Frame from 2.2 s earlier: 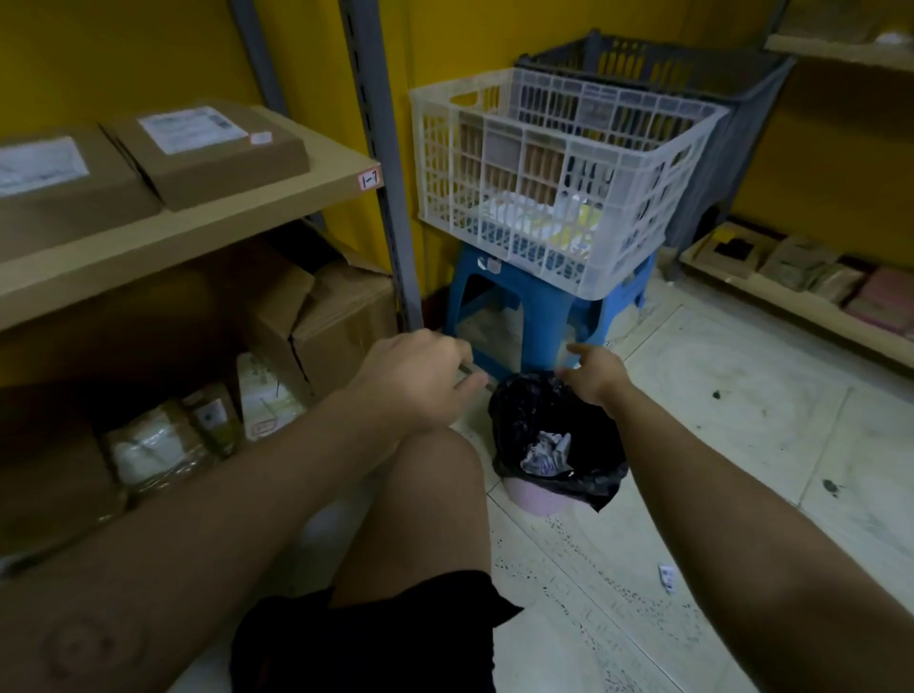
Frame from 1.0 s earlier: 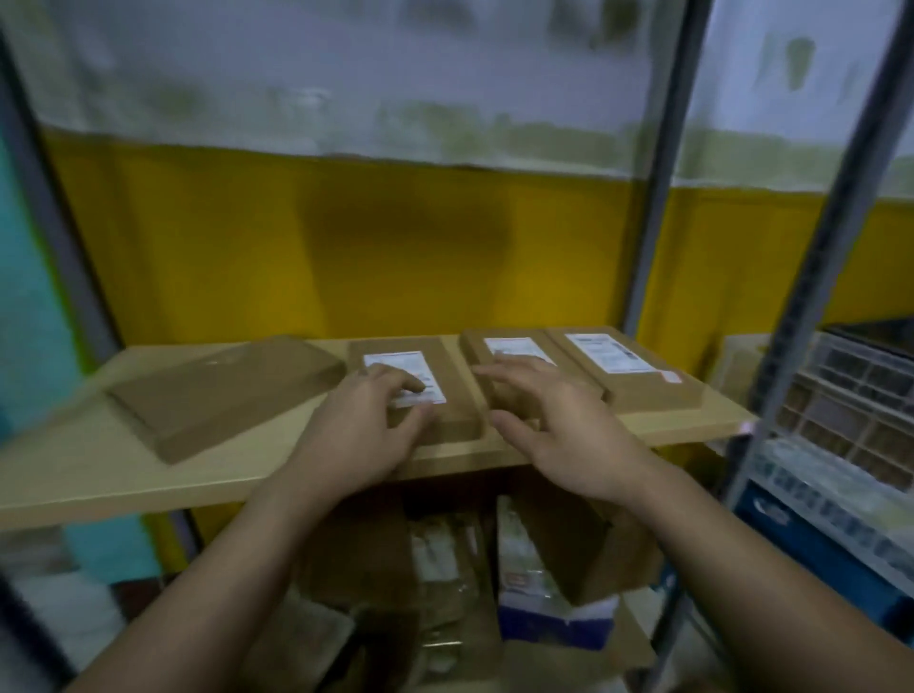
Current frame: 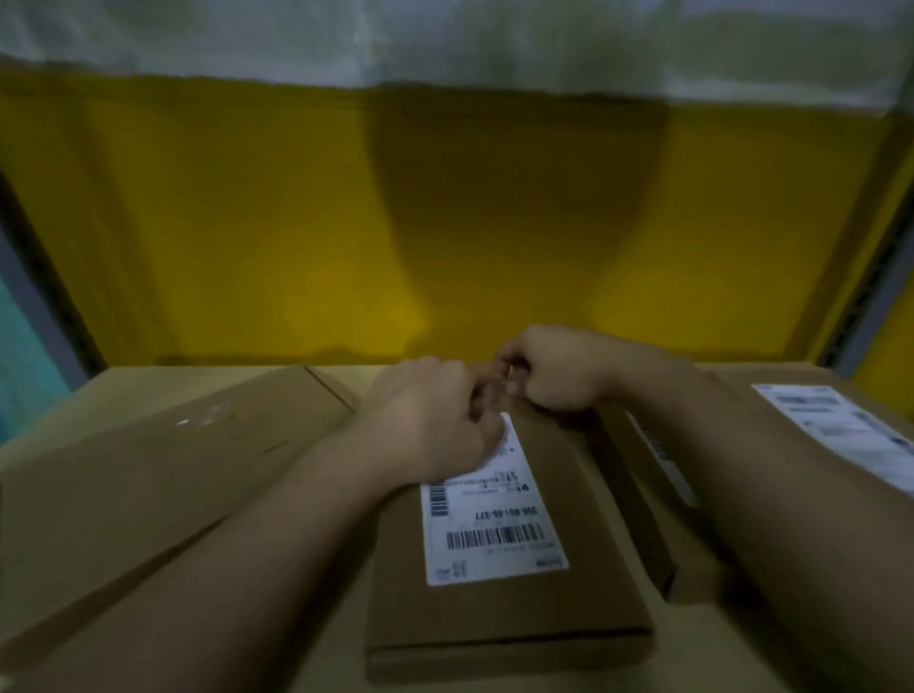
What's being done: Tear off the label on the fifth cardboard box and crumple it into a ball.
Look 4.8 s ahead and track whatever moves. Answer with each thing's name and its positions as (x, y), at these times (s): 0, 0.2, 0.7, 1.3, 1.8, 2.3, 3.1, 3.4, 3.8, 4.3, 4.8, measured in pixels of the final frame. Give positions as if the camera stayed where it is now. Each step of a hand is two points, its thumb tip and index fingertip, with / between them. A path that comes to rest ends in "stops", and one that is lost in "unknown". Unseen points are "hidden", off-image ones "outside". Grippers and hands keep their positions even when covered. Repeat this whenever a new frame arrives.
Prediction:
flat brown cardboard box: (493, 514) (494, 524) (500, 519) (498, 512) (492, 526) (486, 527) (483, 529) (484, 527) (485, 522) (439, 511) (465, 385)
white shipping label: (486, 500) (487, 508) (493, 506) (490, 506) (486, 511) (478, 515) (475, 515) (478, 517) (478, 505) (441, 507) (472, 376)
left hand: (497, 405)/(482, 416) (491, 402)/(527, 400) (479, 401)/(515, 406) (477, 402)/(513, 410) (473, 404)/(508, 407) (469, 407)/(510, 413) (488, 404)/(518, 396) (510, 388)/(510, 397) (471, 386)/(461, 390) (438, 344)/(428, 358) (462, 312)/(447, 312)
right hand: (506, 379)/(499, 390) (507, 379)/(518, 396) (508, 384)/(509, 395) (493, 377)/(497, 405) (493, 373)/(504, 403) (514, 383)/(512, 403) (510, 384)/(507, 398) (502, 386)/(504, 404) (482, 387)/(492, 399) (450, 377)/(508, 420) (523, 246)/(557, 288)

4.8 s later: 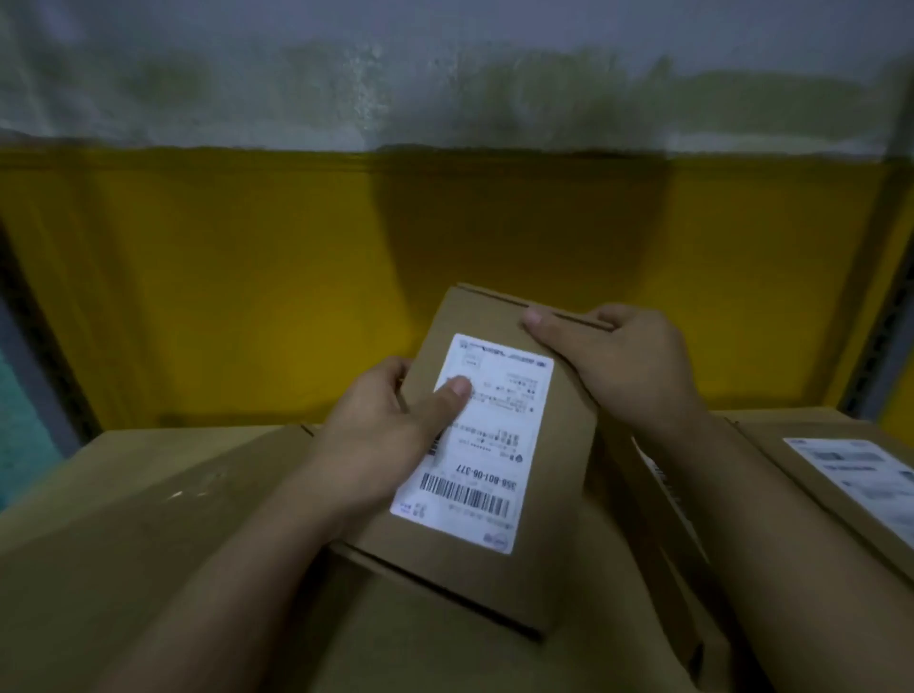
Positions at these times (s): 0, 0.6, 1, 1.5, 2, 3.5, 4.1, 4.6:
flat brown cardboard box: (471, 450) (518, 374) (524, 383) (513, 384) (515, 390) (507, 391) stops
white shipping label: (478, 440) (530, 393) (533, 397) (522, 398) (529, 406) (522, 404) stops
left hand: (466, 375)/(450, 372) (513, 384)/(467, 349) (518, 397)/(477, 340) (508, 396)/(462, 348) (524, 403)/(476, 340) (524, 402)/(471, 342) (520, 407)/(476, 344) (513, 406)/(467, 342)
right hand: (526, 306)/(563, 344) (471, 334)/(540, 193) (483, 340)/(540, 219) (474, 334)/(534, 204) (493, 338)/(546, 215) (503, 348)/(539, 217) (484, 348)/(533, 222) (480, 330)/(546, 219)

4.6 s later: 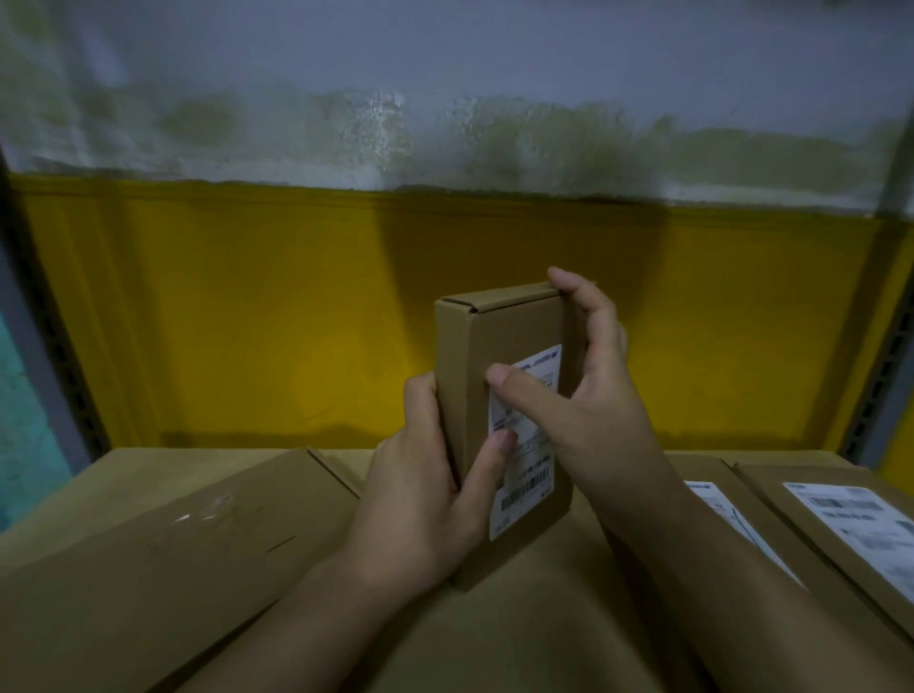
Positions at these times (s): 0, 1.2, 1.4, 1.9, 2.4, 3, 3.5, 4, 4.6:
flat brown cardboard box: (510, 429) (529, 419) (511, 423) (513, 425) (522, 426) (521, 425) (511, 415) (499, 406) (498, 400)
white shipping label: (524, 440) (538, 420) (527, 437) (527, 440) (531, 443) (546, 377) (518, 451) (508, 430) (507, 426)
left hand: (518, 445)/(475, 381) (545, 457)/(502, 383) (525, 436)/(488, 381) (524, 440)/(482, 380) (534, 448)/(491, 388) (543, 447)/(504, 391) (519, 424)/(475, 380) (508, 426)/(458, 370) (499, 424)/(451, 362)
right hand: (488, 371)/(554, 269) (522, 394)/(561, 277) (502, 377)/(549, 260) (493, 374)/(550, 265) (498, 376)/(547, 278) (530, 372)/(535, 276) (498, 364)/(511, 362) (484, 378)/(488, 376) (489, 373)/(489, 385)

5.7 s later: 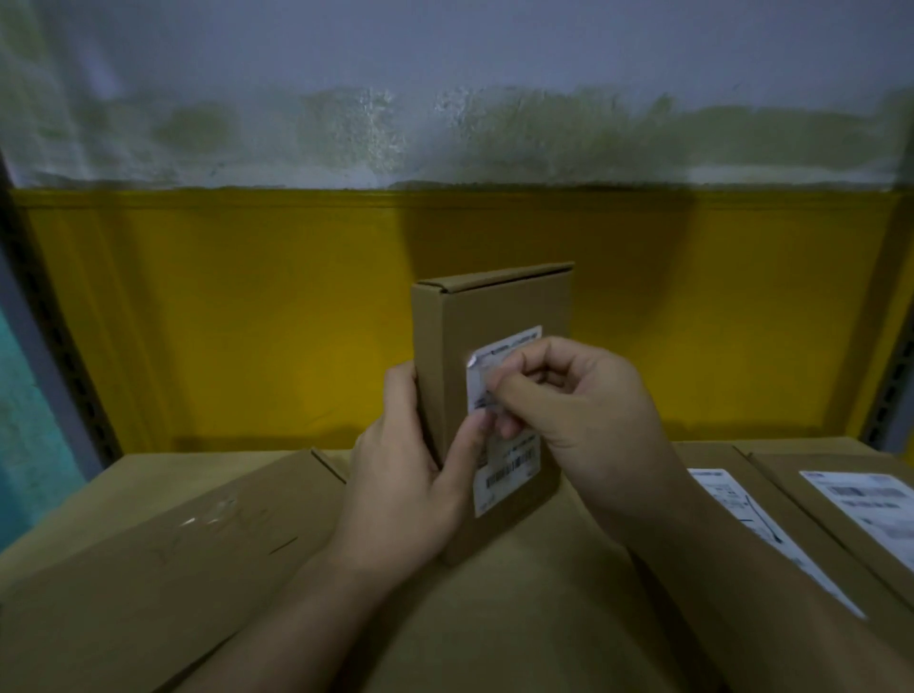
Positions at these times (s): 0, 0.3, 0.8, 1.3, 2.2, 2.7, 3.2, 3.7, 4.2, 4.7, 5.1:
flat brown cardboard box: (494, 407) (498, 403) (501, 401) (504, 407) (499, 408) (500, 408) (502, 410) (502, 412) (501, 420) (503, 424) (508, 425)
left hand: (499, 415)/(454, 359) (501, 418)/(452, 357) (503, 425)/(459, 365) (507, 427)/(473, 381) (500, 427)/(467, 380) (501, 423)/(479, 367) (493, 422)/(478, 375) (489, 411)/(482, 375) (484, 403)/(480, 374) (464, 397)/(476, 370) (455, 396)/(471, 370)
right hand: (487, 377)/(490, 386) (481, 371)/(484, 378) (486, 368)/(485, 383) (490, 381)/(497, 390) (481, 367)/(490, 383) (487, 368)/(497, 390) (493, 373)/(507, 394) (497, 378)/(507, 396) stops

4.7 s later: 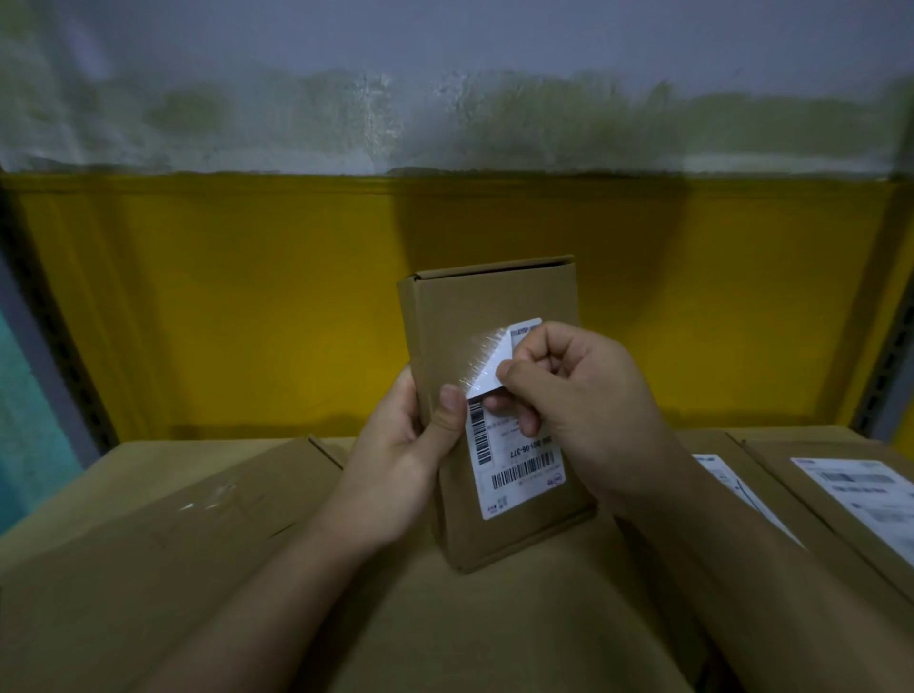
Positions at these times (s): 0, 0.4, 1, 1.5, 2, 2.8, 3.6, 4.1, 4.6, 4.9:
flat brown cardboard box: (500, 410) (505, 411) (491, 401) (481, 381) (484, 382) (474, 391) (459, 388) (455, 387) stops
white shipping label: (513, 421) (513, 422) (496, 410) (482, 407) (490, 414) (484, 419) (470, 402) stops
left hand: (462, 383)/(474, 356) (453, 382)/(468, 357) (437, 358)/(445, 358) (461, 378)/(442, 358) (492, 380)/(445, 318) (561, 273)/(493, 282) (525, 259)/(461, 278) (523, 261)/(449, 284) (517, 261)/(449, 282) (512, 259)/(441, 281)
right hand: (499, 363)/(509, 380) (502, 365)/(512, 380) (482, 357)/(494, 373) (524, 320)/(503, 354) (502, 348)/(501, 364) (498, 342)/(493, 377) (483, 346)/(482, 377) (482, 353)/(479, 380) (489, 363)/(485, 392) (492, 374)/(492, 401)

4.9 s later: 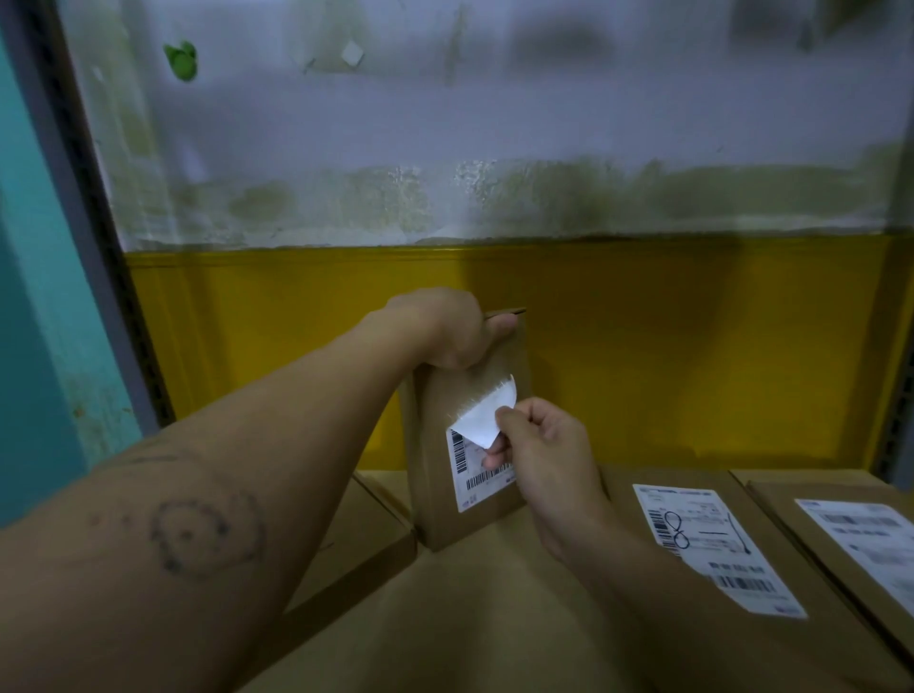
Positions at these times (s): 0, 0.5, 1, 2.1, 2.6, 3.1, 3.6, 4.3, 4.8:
flat brown cardboard box: (468, 426) (483, 488) (464, 420) (462, 435) (454, 410) (490, 431) (502, 441) (496, 450) (488, 454)
white shipping label: (483, 444) (498, 482) (480, 421) (479, 439) (476, 413) (507, 435) (502, 447) stops
left hand: (519, 317)/(460, 334) (463, 363)/(433, 399) (399, 337)/(387, 392) (381, 365)/(382, 407) (372, 365)/(373, 393) (438, 397)/(427, 392) (418, 378)/(417, 409) (409, 377)/(410, 415) (400, 376)/(400, 419)
right hand: (501, 416)/(500, 441) (495, 435)/(509, 464) (486, 423)/(494, 457) (495, 408)/(497, 424) (488, 407)/(520, 379) (457, 444)/(484, 468) (473, 425)/(503, 472) (475, 427)/(498, 463) (479, 428)/(502, 472)

